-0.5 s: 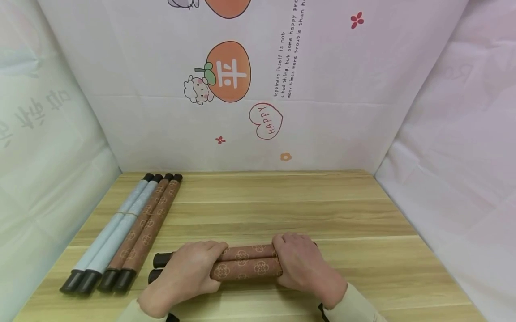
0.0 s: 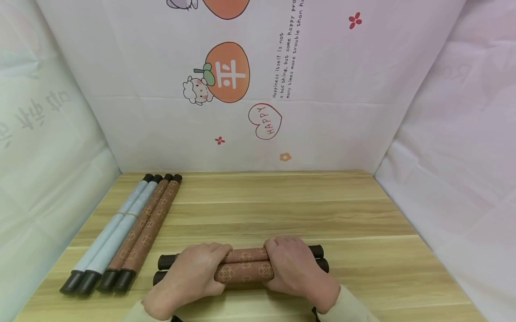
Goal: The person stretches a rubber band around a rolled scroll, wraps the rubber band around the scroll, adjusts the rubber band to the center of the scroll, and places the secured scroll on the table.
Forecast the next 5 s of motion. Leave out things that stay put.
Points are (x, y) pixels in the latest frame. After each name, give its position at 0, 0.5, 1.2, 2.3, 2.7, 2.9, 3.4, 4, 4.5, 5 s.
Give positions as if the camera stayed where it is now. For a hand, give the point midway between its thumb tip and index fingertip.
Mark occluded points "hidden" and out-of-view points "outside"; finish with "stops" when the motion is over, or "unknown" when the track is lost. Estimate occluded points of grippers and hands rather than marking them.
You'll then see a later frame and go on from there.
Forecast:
brown patterned rolled scroll: (242, 266) (242, 267) (248, 268) (246, 264) (246, 264) (247, 264) (247, 265) (252, 267) stops
right hand: (273, 266) (268, 269) (258, 274) (282, 261) (281, 263) (281, 264) (278, 266) (270, 270) (264, 271) (256, 275)

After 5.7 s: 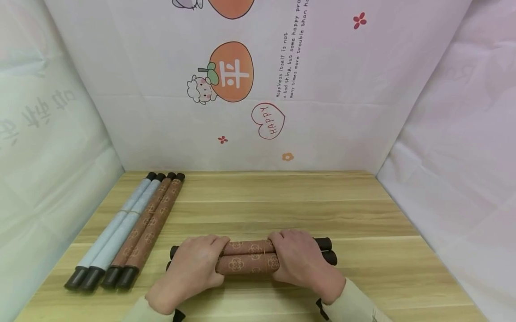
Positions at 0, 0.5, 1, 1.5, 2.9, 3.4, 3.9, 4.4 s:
brown patterned rolled scroll: (252, 257) (253, 258) (256, 262) (260, 264) (257, 260) (259, 262) (256, 260) (255, 257)
left hand: (229, 256) (230, 262) (232, 264) (236, 266) (232, 261) (236, 264) (233, 261) (232, 268)
right hand: (280, 258) (280, 261) (270, 268) (263, 271) (270, 266) (265, 270) (265, 266) (274, 253)

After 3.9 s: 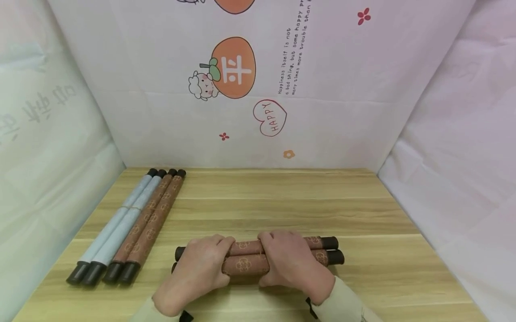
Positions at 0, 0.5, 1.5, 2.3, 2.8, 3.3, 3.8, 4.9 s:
brown patterned rolled scroll: (257, 257) (256, 254) (253, 238) (248, 226) (219, 210) (191, 212) (180, 217) (177, 217)
thin tan rubber band: (260, 256) (260, 252) hidden (252, 222) (223, 205) (195, 204) (182, 211) (180, 210)
left hand: (234, 258) (233, 264) (241, 253) (237, 246) (211, 231) (188, 226) (181, 226) (180, 227)
right hand: (266, 263) (275, 250) (268, 232) (269, 232) (274, 233) (275, 236) (276, 238) (275, 244)

